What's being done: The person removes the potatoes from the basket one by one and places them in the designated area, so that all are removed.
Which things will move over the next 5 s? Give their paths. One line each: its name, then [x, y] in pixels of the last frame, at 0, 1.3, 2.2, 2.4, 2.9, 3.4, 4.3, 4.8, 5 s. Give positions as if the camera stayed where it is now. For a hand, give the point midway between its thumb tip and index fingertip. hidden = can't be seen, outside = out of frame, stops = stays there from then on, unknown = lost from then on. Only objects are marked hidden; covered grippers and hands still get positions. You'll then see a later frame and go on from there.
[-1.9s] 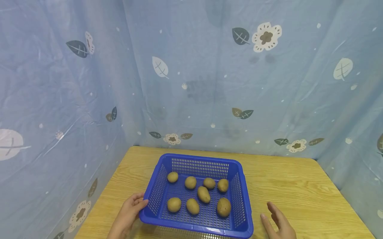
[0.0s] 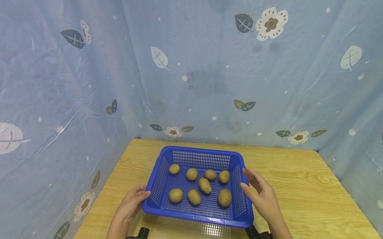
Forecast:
right hand: [245, 176] [234, 162] [227, 159] [226, 160] [227, 165] [226, 169] [226, 180] [226, 183] [226, 184]

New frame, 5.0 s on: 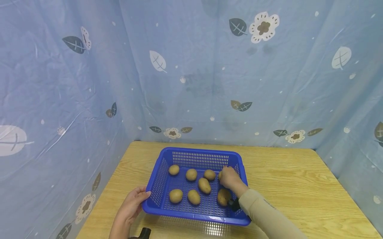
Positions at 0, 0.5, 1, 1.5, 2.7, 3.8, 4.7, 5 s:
small round potato: [221, 177] [221, 177] [220, 176] [220, 177] [219, 168] [217, 157] [231, 151] [238, 149]
right hand: [225, 183] [225, 181] [224, 180] [224, 181] [221, 169] [218, 157] [232, 150] [240, 149]

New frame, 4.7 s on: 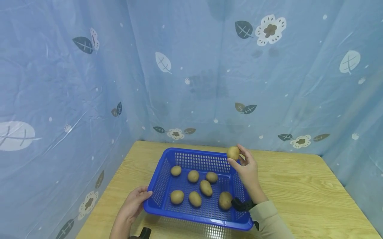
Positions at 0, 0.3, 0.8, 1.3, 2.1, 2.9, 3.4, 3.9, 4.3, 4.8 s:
small round potato: [233, 153] [241, 152] [254, 153] [262, 157] [264, 170] [265, 176] stops
right hand: [235, 153] [243, 152] [257, 152] [265, 156] [267, 167] [268, 175] stops

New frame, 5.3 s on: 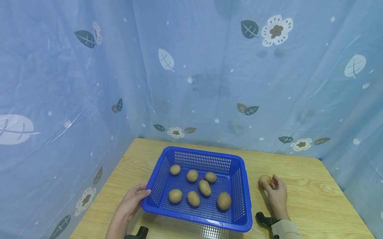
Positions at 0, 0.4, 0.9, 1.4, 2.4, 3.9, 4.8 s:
right hand: [271, 178] [273, 178] [275, 174] [272, 166] [256, 158] [224, 171] [222, 182]

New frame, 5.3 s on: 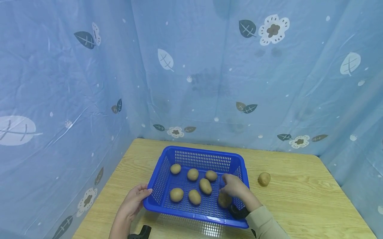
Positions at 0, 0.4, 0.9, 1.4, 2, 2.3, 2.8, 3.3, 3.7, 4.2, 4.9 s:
large oblong potato: [225, 199] [225, 199] [224, 199] [223, 199] [222, 199] [221, 198] [221, 198] [219, 195] [218, 187] [219, 171] [227, 162]
right hand: [223, 187] [225, 193] [226, 199] [227, 202] [226, 203] [223, 203] [223, 203] [219, 199] [217, 189] [218, 171] [227, 161]

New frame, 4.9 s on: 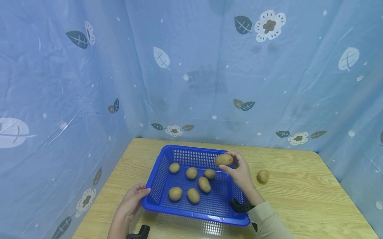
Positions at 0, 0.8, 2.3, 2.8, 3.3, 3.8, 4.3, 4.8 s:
large oblong potato: [224, 160] [237, 155] [272, 166] [278, 172] [281, 176] stops
right hand: [225, 159] [239, 154] [274, 164] [280, 171] [283, 175] stops

